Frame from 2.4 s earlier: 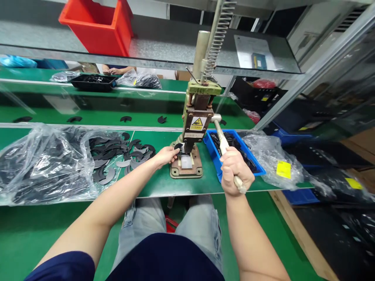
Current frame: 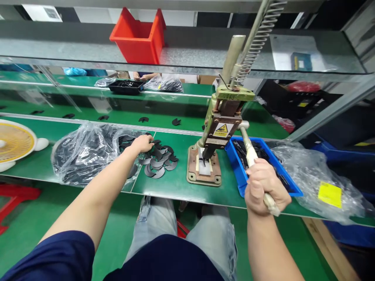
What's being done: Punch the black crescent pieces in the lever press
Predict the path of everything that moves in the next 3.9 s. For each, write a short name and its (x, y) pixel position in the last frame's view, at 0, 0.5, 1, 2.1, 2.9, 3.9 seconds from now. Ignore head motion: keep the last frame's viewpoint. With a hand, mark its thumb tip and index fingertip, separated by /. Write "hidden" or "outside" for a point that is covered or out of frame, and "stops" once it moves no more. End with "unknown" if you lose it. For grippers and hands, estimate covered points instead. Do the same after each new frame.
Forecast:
tape-wrapped press lever: (253, 157) (251, 156) (251, 157) (251, 158) (306, 111) (308, 119)
black crescent piece: (204, 160) (204, 160) (204, 160) (204, 160) (203, 162) (188, 182)
black crescent piece: hidden (156, 142) (168, 139) (196, 157) (197, 159) (191, 173)
left hand: (153, 145)/(153, 141) (154, 147)/(158, 142) (166, 141)/(170, 139) (199, 158)/(195, 159) (202, 158)/(198, 160) (197, 177)/(188, 179)
right hand: (251, 181)/(253, 191) (252, 181)/(252, 190) (253, 181)/(252, 191) (253, 182)/(252, 191) (318, 97)/(312, 91) (197, 181)/(195, 176)

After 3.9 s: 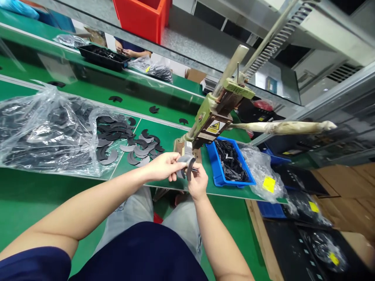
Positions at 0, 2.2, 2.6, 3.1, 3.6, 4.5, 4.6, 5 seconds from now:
tape-wrapped press lever: (278, 127) (278, 127) (278, 127) (278, 127) (278, 127) (283, 130) (287, 130) (273, 145)
small black plastic strip: hidden hidden hidden (241, 159) (197, 183) (187, 150) (190, 151) (193, 151)
left hand: (190, 166)/(180, 168) (164, 176)/(165, 173) (165, 176)/(164, 174) (165, 175)/(165, 174) (192, 187)/(193, 184) (182, 150)/(183, 150) (183, 150)/(185, 151) (187, 153)/(189, 154)

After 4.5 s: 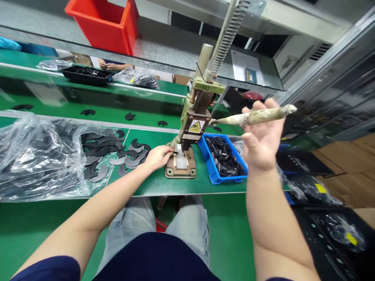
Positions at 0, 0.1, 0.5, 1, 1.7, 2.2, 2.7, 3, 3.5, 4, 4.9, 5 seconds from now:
tape-wrapped press lever: (253, 118) (255, 117) (244, 134) (219, 147) (219, 146) (220, 149) stops
black crescent piece: hidden hidden hidden hidden (145, 133) (177, 148) (178, 154) (179, 153) stops
black crescent piece: hidden hidden hidden hidden hidden hidden hidden hidden (146, 145) (150, 144) (173, 148) (174, 148)
left hand: (171, 153)/(173, 153) (173, 153)/(175, 153) (177, 155)/(181, 156) (159, 146)/(160, 144) (145, 138)/(142, 137) (180, 150)/(175, 151) (182, 152)/(178, 154) (181, 151)/(180, 154) (145, 143)/(141, 139) (154, 141)/(151, 141) (175, 148)/(172, 152) (176, 150)/(171, 152)
right hand: (246, 136)/(266, 103) (260, 117)/(271, 77) (246, 138)/(250, 152) (219, 170)/(221, 177) (221, 170)/(221, 178) stops

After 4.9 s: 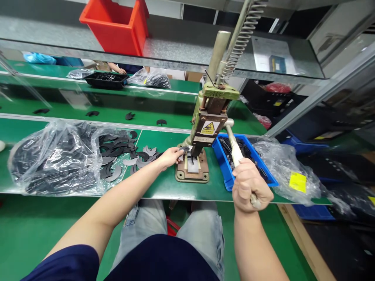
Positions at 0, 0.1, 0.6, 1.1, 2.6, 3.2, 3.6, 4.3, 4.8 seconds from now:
tape-wrapped press lever: (237, 155) (238, 156) (238, 156) (239, 153) (287, 119) stops
black crescent piece: (192, 158) (192, 158) (192, 158) (192, 158) (189, 175) (198, 190) (232, 175) hidden hidden
black crescent piece: (183, 151) (184, 152) (186, 154) (186, 160) (186, 177) (191, 187) (231, 171) hidden hidden
left hand: (185, 151)/(182, 155) (187, 154)/(182, 155) (189, 155)/(183, 155) (192, 155)/(185, 156) (188, 177)/(179, 182) (192, 192)/(196, 191) (172, 187)/(175, 178) (169, 191)/(171, 183) (167, 189)/(168, 184)
right hand: (242, 183)/(240, 192) (242, 182)/(240, 191) (242, 182)/(240, 191) (251, 177)/(247, 188) (190, 185)/(187, 182) (202, 191)/(197, 187) (240, 170)/(238, 171) (257, 129)/(258, 129) (233, 164)/(235, 158)

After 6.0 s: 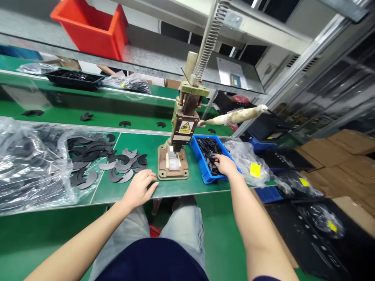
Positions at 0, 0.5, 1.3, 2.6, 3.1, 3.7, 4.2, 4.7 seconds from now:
small black plastic strip: hidden (215, 162) (212, 158) (219, 161) (192, 177) (173, 181) (174, 173) (171, 155)
left hand: (155, 183)/(156, 181) (155, 184)/(156, 182) (210, 164)/(208, 158) (214, 162)/(213, 159) (188, 180)/(188, 171) (170, 188)/(171, 180) (170, 178)/(170, 173) (169, 156)/(172, 157)
right hand: (212, 161)/(214, 158) (213, 163)/(215, 160) (216, 161)/(216, 158) (227, 157)/(223, 157) (196, 182)/(194, 176) (180, 187)/(175, 180) (188, 175)/(184, 168) (246, 103)/(234, 90)

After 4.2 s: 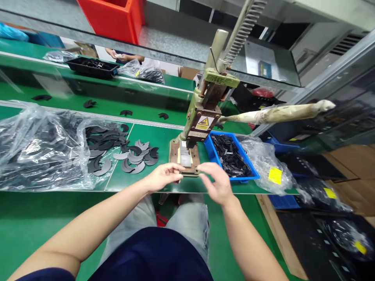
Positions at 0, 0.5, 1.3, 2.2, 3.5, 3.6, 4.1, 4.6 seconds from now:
tape-wrapped press lever: (277, 114) (275, 114) (227, 147) stops
small black plastic strip: (189, 173) (185, 152) (185, 151) (185, 151) hidden hidden hidden hidden
black crescent piece: hidden hidden hidden (158, 138) (182, 149) (182, 150) (182, 153) (186, 153)
left hand: (183, 176)/(183, 171) (182, 153)/(184, 153) (165, 146)/(168, 143) (157, 141)/(157, 138) (187, 149)/(183, 149) (187, 150)/(183, 149) (189, 149)/(185, 149) (165, 147)/(167, 147)
right hand: (202, 176)/(199, 168) (305, 98)/(282, 80) (226, 169)/(228, 177) (227, 168)/(228, 177) (228, 169)/(228, 177) (228, 169)/(228, 177) (229, 169)/(229, 178) (226, 168)/(228, 177)

